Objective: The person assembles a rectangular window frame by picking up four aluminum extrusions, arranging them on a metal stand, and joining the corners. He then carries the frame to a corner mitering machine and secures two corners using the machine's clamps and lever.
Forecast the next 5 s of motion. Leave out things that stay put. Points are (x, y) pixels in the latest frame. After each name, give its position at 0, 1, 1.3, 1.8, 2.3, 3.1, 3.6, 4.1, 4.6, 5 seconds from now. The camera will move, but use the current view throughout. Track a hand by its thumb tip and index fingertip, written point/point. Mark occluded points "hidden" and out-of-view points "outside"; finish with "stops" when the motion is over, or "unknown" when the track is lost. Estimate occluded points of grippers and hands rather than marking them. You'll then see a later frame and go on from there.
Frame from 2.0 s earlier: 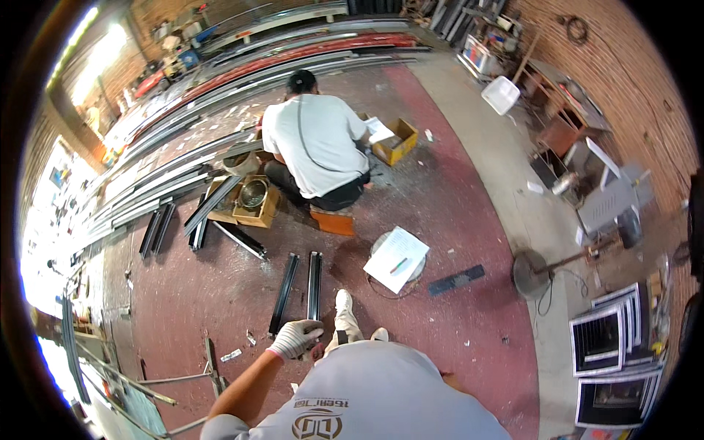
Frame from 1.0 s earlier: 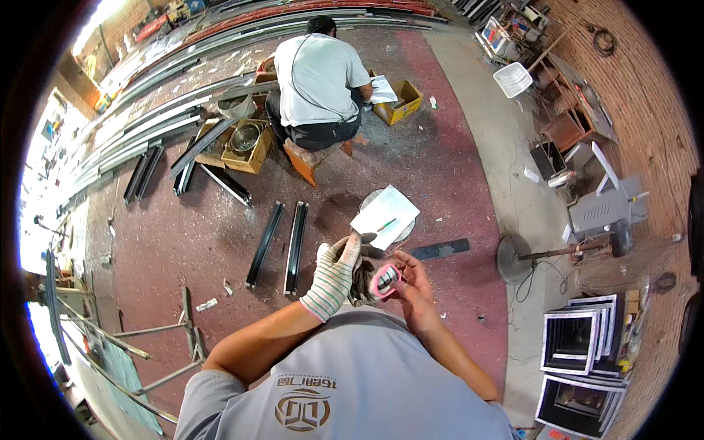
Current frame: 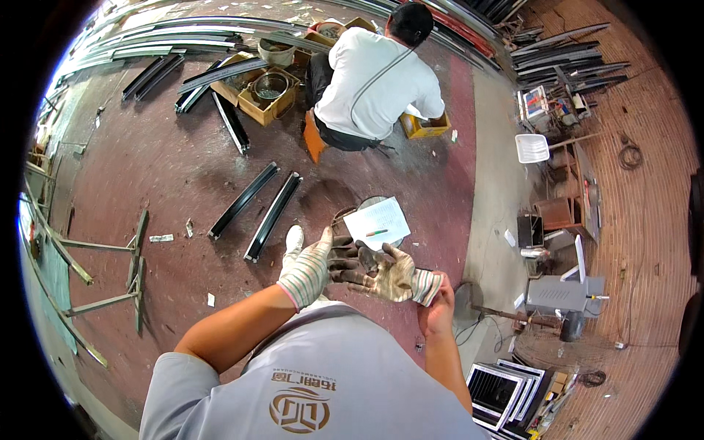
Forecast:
left hand: (329, 228)/(350, 239) (374, 284)/(359, 290) (361, 286)/(352, 283) (391, 288)/(376, 287) (396, 295)/(381, 294) (373, 291)/(375, 280) (358, 267)/(366, 250) (357, 272)/(365, 253) (385, 312)/(397, 304) (399, 297)/(396, 285)
right hand: (431, 282)/(429, 276) (374, 299)/(368, 296) (387, 268)/(381, 273) (400, 227)/(383, 229) (430, 206)/(400, 198) (366, 224)/(365, 228) (346, 248)/(352, 243) (331, 259)/(337, 248) (367, 221)/(361, 226) (437, 214)/(418, 209)

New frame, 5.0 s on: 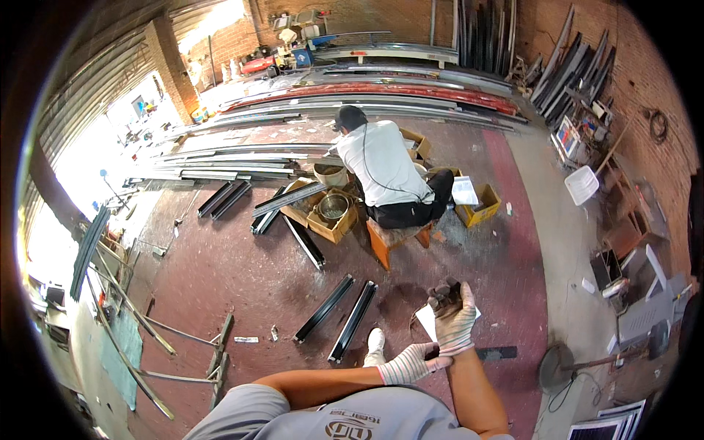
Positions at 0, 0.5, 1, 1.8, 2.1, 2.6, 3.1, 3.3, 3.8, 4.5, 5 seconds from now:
left hand: (449, 361)/(449, 354) (415, 377)/(412, 374) (390, 345)/(383, 342) (415, 344)/(423, 329) (386, 362)/(378, 353) (384, 370)/(374, 361) (380, 368)/(373, 360) (381, 371)/(373, 363) (380, 366)/(372, 365) (379, 365)/(373, 361) (383, 363)/(377, 359)
right hand: (466, 284)/(450, 284) (452, 292)/(435, 284) (439, 364)/(439, 370) (426, 351)/(422, 347) (450, 342)/(462, 336) (451, 329)/(465, 321) (453, 331)/(460, 321) (455, 331)/(457, 323) (458, 326)/(464, 318) (456, 323)/(462, 320) (457, 318)/(463, 313)

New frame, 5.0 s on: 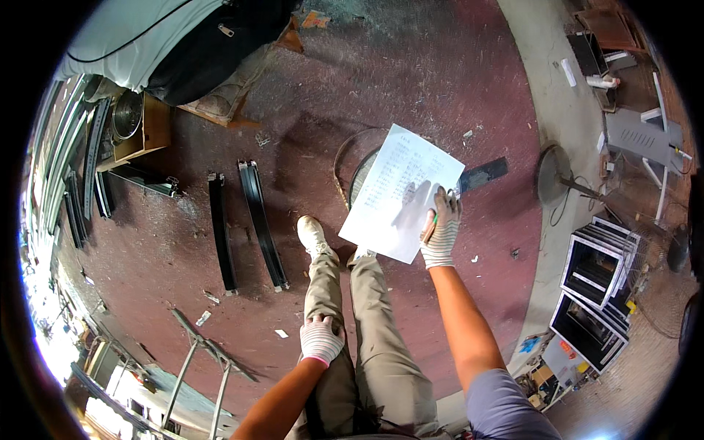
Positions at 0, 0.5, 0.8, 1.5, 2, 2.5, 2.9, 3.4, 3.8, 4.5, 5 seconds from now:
short black aluminum extrusion: (220, 233) (220, 233) (220, 233) (220, 233) (220, 233) (220, 233) (220, 233) (220, 233) (227, 241) (250, 232) (248, 231)
green and orange pen: (433, 219) (422, 194) (422, 192) (432, 205) (429, 204) (429, 204) (429, 204) hidden hidden hidden hidden
left hand: (341, 330)/(329, 321) (331, 327)/(321, 318) (326, 324)/(316, 315) (323, 321)/(316, 314) (326, 324)/(317, 321) (323, 339)/(317, 335) (299, 370)/(298, 369) (268, 377)/(270, 374) (271, 383)/(269, 380) stops
right hand: (428, 208)/(436, 193) (408, 182)/(412, 176) (407, 178)/(410, 176) (432, 227)/(433, 196) (370, 280)/(370, 272) (378, 337)/(382, 305) (362, 316)/(376, 289) (270, 268)/(272, 257) (236, 235)/(233, 234) (259, 231)/(260, 230) (256, 228)/(257, 227)

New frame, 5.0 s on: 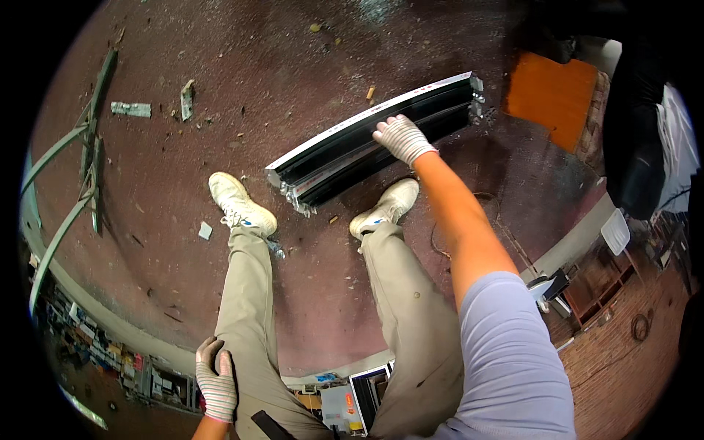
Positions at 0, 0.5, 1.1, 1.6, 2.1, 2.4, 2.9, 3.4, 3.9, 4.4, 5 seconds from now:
short black aluminum extrusion: (371, 125) (368, 133) (394, 164) hidden hidden hidden hidden hidden hidden hidden hidden
short black aluminum extrusion: (380, 155) (379, 161) (401, 203) hidden hidden hidden hidden hidden hidden hidden hidden
left hand: (224, 355)/(220, 344) (225, 359)/(221, 348) (236, 350)/(229, 339) (228, 408)/(228, 389) (183, 402)/(186, 389) (230, 422)/(237, 410) (156, 431)/(166, 419) unknown
right hand: (384, 140)/(382, 138) (390, 152)/(374, 137) (427, 207)/(406, 174) unknown

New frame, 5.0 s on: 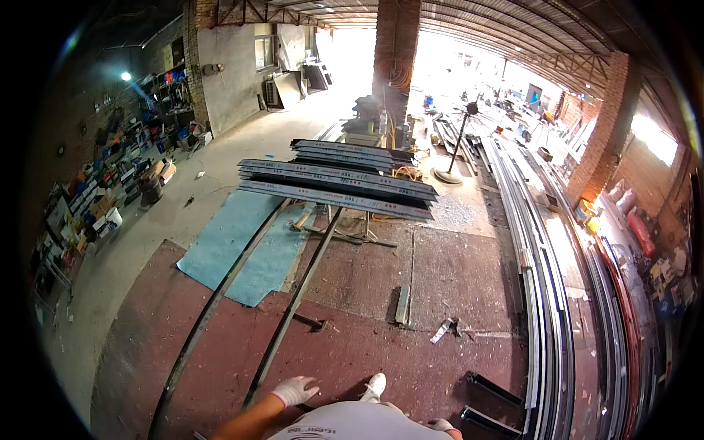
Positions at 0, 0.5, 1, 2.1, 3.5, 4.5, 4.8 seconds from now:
long black aluminum extrusion: (334, 199) (334, 199) (333, 198) (292, 225) (236, 422) (237, 413) (237, 413)
left hand: (318, 390)/(313, 380) (328, 298)/(323, 294) (347, 191)/(341, 194) (309, 208)/(305, 226) outside (328, 301)/(315, 304) (337, 305)/(326, 310)
right hand: (426, 427)/(428, 423) (424, 247)/(426, 238) (415, 197)/(417, 177) (400, 217)/(381, 192) (346, 246)/(339, 235) (341, 187)/(344, 177) (340, 186)/(343, 180)

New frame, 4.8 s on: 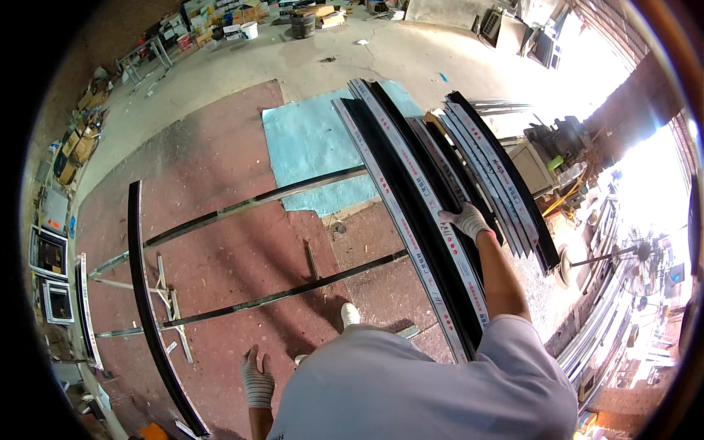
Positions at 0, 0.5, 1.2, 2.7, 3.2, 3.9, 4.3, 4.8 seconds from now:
long black aluminum extrusion: (145, 313) (145, 313) (145, 313) (145, 313) (145, 313) (179, 313) (186, 299) (171, 251)
long black aluminum extrusion: (445, 200) (446, 201) (342, 194) (267, 278) (260, 263) stops
left hand: (266, 357)/(256, 347) (255, 340)/(244, 327) (204, 304)/(172, 280) (294, 395)/(290, 386) outside outside outside outside
right hand: (442, 218)/(458, 208) (462, 203)/(470, 206) (443, 197)/(444, 191) (294, 348)/(292, 321) (253, 368)/(247, 347) (183, 361)/(187, 349) (185, 358)/(189, 346) (112, 328)/(113, 321)

